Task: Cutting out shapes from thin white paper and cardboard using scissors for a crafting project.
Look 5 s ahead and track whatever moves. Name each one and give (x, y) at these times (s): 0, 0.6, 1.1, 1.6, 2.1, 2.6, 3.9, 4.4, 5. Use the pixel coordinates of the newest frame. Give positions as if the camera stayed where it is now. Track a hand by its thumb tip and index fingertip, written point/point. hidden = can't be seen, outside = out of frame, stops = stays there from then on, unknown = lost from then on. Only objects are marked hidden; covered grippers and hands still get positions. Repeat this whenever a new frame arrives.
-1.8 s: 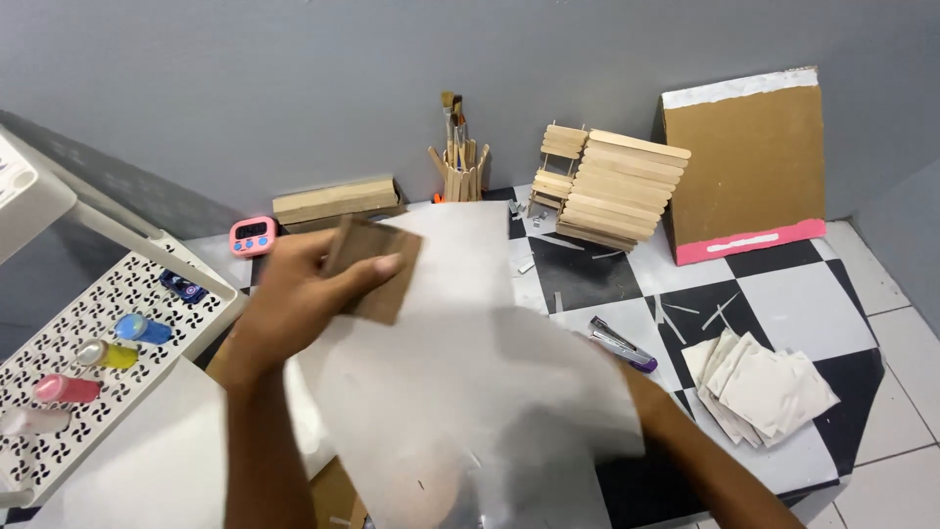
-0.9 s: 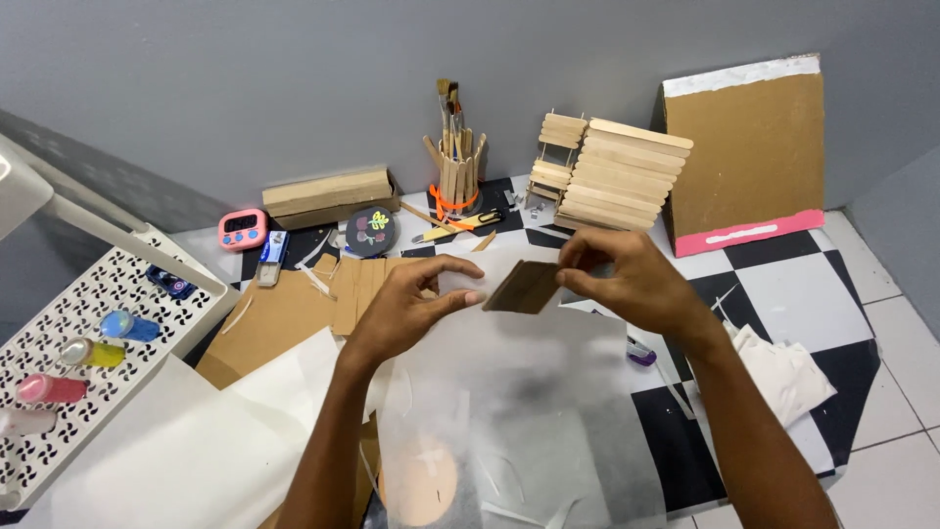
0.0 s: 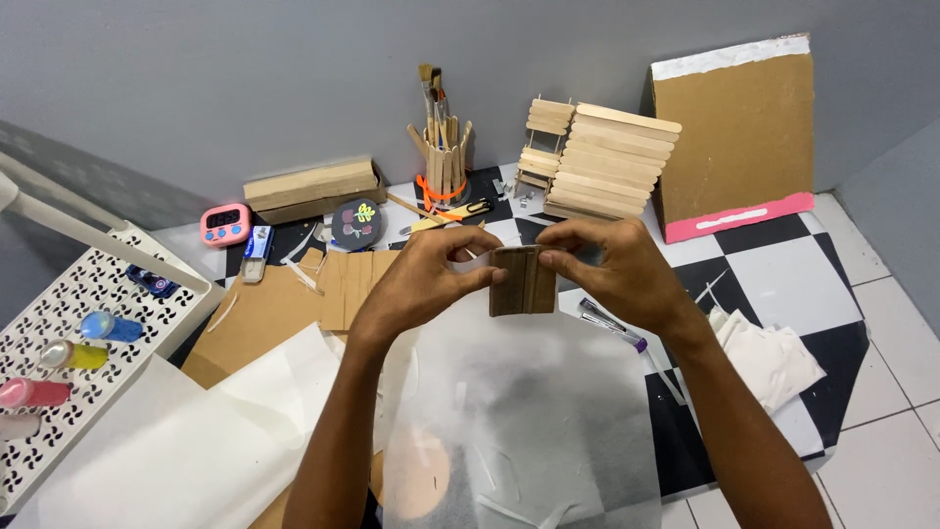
small brown cardboard rectangle: (521, 281) (518, 282) (515, 281) (511, 278) stops
left hand: (500, 274)/(507, 246) (497, 269)/(502, 244) (500, 262)/(502, 247) (499, 264)/(510, 251) (490, 255)/(498, 248) (485, 256)/(494, 250) (483, 261)/(489, 256) (482, 264)/(480, 262) (485, 266)/(488, 251)
right hand: (544, 254)/(537, 236) (537, 254)/(530, 236) (540, 255)/(533, 236) (537, 255)/(530, 234) (526, 286)/(521, 268) (524, 286)/(525, 277) stops

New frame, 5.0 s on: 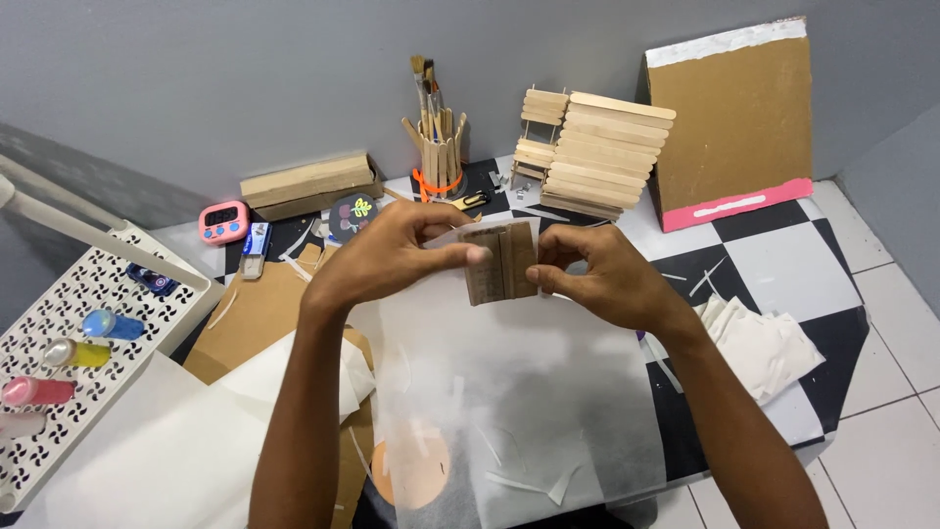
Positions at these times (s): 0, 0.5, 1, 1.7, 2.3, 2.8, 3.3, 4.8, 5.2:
small brown cardboard rectangle: (499, 264) (483, 261) (456, 256) (445, 278) stops
thin translucent white paper sheet: (504, 391) (487, 388) (465, 375) (453, 394) (464, 395) stops
black-handled scissors: hidden hidden hidden hidden (543, 297) (564, 263) (556, 254) (499, 241) (497, 242)
left hand: (478, 256)/(481, 241) (462, 247)/(469, 238) (436, 243)/(442, 235) (428, 263)/(434, 254) (429, 259)/(433, 246) (427, 258)/(431, 244) (425, 259)/(431, 245) (437, 261)/(417, 268) (437, 261)/(424, 268)
right hand: (525, 274)/(525, 267) (565, 242)/(560, 253) (567, 344)/(559, 292) (554, 345)/(543, 345) (555, 313)/(547, 296) (595, 261)/(580, 215) (543, 263)/(551, 213) (486, 211)/(487, 165) (483, 207)/(482, 166)

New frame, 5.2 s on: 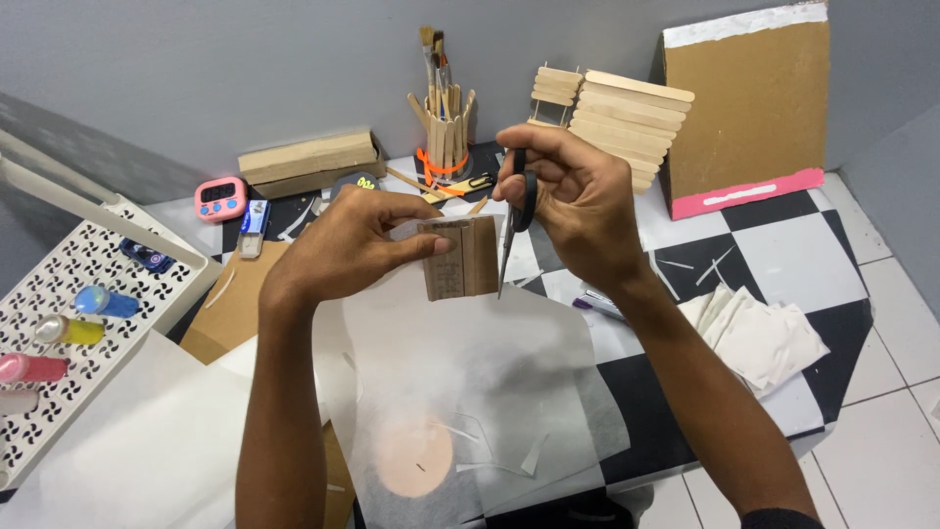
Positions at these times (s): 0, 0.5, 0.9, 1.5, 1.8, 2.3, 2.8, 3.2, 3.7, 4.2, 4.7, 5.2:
small brown cardboard rectangle: (460, 259) (462, 259) (465, 260) (454, 243) (458, 233) (486, 250) (491, 245) (493, 249) (471, 250) (386, 212) (207, 257) (368, 342)
thin translucent white paper sheet: (476, 385) (478, 384) (480, 386) (480, 375) (475, 368) (489, 379) (493, 376) (492, 376) (482, 375) (463, 358) (430, 247) (447, 253)
black-handled scissors: (514, 220) (518, 222) (517, 223) (640, 159) (624, 218) (534, 234) (538, 225) (538, 226) (524, 257) (523, 246) (549, 206) (553, 238)
left hand: (450, 240)/(435, 248) (452, 242)/(453, 225) (453, 244)/(457, 227) (438, 226)/(411, 239) (436, 215)/(443, 196) (459, 232)/(473, 209) (464, 228)/(470, 197) (469, 229)/(470, 204) (447, 229)/(462, 190) (364, 180)/(369, 146) (181, 189)/(208, 156) (379, 304)/(392, 293)
right hand: (502, 183)/(500, 141) (505, 179)/(503, 139) (504, 182)/(502, 147) (678, 125)/(697, 84) (613, 214)/(613, 188) (514, 252)/(516, 231) (513, 239)/(523, 235) (515, 242)/(527, 237) (511, 273)/(507, 262) (508, 253)/(506, 246) (557, 168)/(558, 183) (549, 222)/(553, 228)

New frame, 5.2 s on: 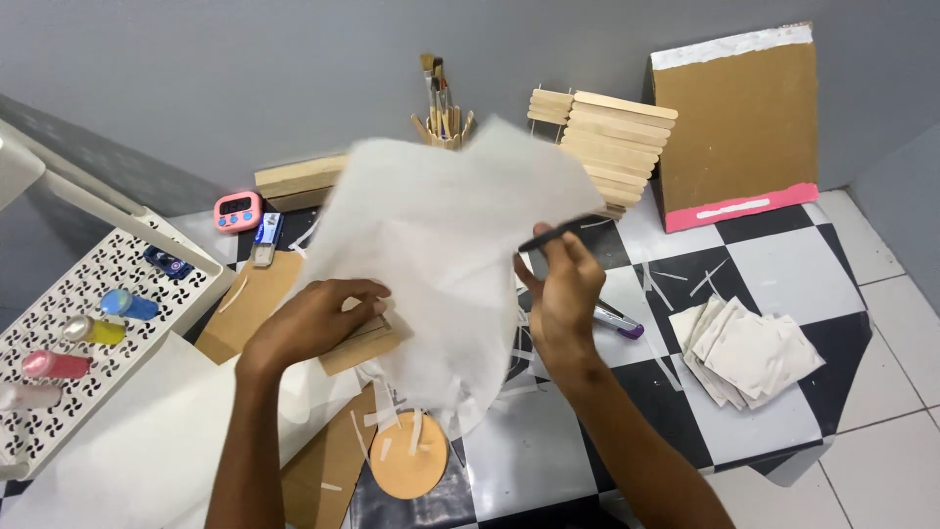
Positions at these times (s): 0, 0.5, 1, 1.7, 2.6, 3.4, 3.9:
small brown cardboard rectangle: (364, 341) (305, 376) stops
thin translucent white paper sheet: (441, 257) (450, 238) (441, 169) (418, 251) (394, 303) (410, 313) (409, 299)
black-handled scissors: (540, 244) (527, 268) (508, 304) hidden (563, 354) (565, 273) (559, 268)
left hand: (376, 306)/(390, 296) (483, 304)/(456, 276) (387, 276)/(403, 238) (445, 329)/(459, 307) (474, 357)/(484, 352) (534, 417)/(519, 381) (467, 321)/(518, 338)
right hand: (536, 228)/(540, 234) (539, 250)/(539, 254) (539, 318)/(556, 289) (535, 369)/(556, 346) (562, 373)/(549, 335) (518, 289)/(536, 294) (508, 295)/(508, 269)

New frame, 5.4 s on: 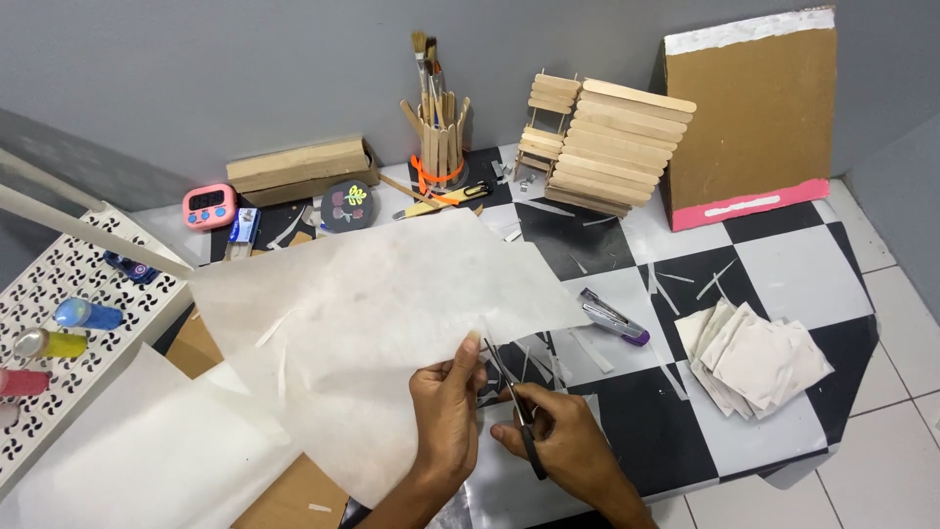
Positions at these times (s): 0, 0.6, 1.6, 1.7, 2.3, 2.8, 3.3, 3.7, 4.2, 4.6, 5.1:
thin translucent white paper sheet: (374, 331) (363, 322) (385, 299) (385, 304) (384, 295) (392, 294) (386, 291) (383, 285) (316, 247) (393, 264) (416, 266)
black-handled scissors: (515, 404) (511, 382) (505, 375) (503, 372) (500, 357) (501, 350) (499, 345) (498, 348) (608, 374) (586, 317) (567, 303)
left hand: (475, 337)/(480, 378) (477, 333)/(481, 371) (471, 315)/(470, 366) (477, 317)/(476, 368) (479, 320)/(479, 371) (485, 325)/(479, 376) (484, 324)/(492, 366) (476, 324)/(480, 363) (360, 310)/(357, 308) (388, 341)/(376, 342) (371, 287)/(402, 269)
right hand: (490, 434)/(495, 404) (487, 417)/(495, 400) (476, 400)/(493, 401) (473, 397)/(489, 396) (474, 383)/(486, 386) (477, 371)/(484, 378) (473, 363)/(481, 374) (471, 373)/(482, 378) (614, 445)/(566, 399) (541, 355)/(536, 322) (510, 330)/(536, 297)

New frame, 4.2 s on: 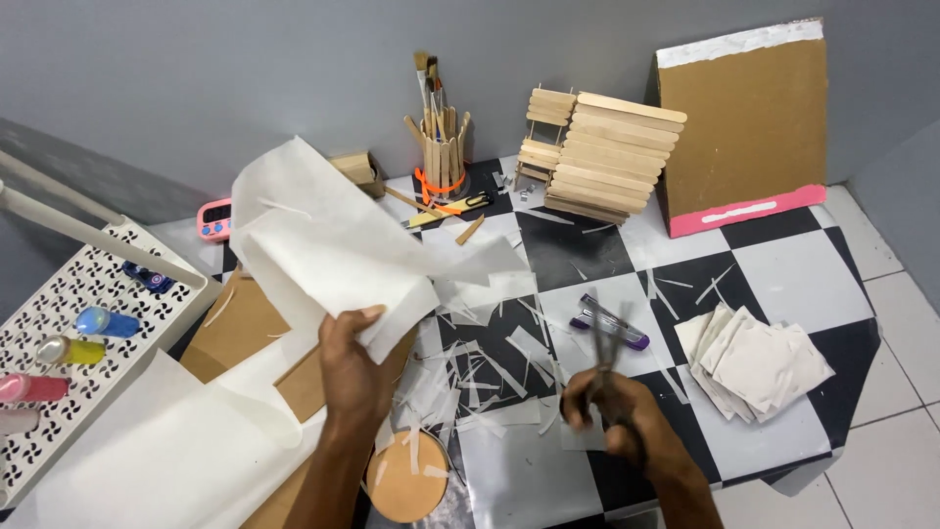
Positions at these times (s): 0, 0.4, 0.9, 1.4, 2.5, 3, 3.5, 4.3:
thin translucent white paper sheet: (326, 253) (399, 269) (421, 271) (417, 266) (405, 268) (407, 265) (402, 254) (397, 260)
black-handled scissors: (607, 375) (585, 320) (567, 306) (548, 329) (527, 438) (512, 420) (503, 389) (498, 397)
left hand: (367, 314)/(364, 312) (394, 344)/(383, 345) (377, 291)/(408, 275) (405, 331)/(434, 314) (422, 358)/(384, 334) (435, 365)/(435, 343) (426, 341)/(414, 320) (423, 359)/(411, 348)
right hand: (612, 443)/(567, 400) (542, 356)/(537, 325) (511, 333)/(538, 301) (519, 343)/(527, 318) (508, 490)/(507, 465) (487, 452)/(490, 433) (479, 427)/(487, 414) (473, 437)/(486, 421)

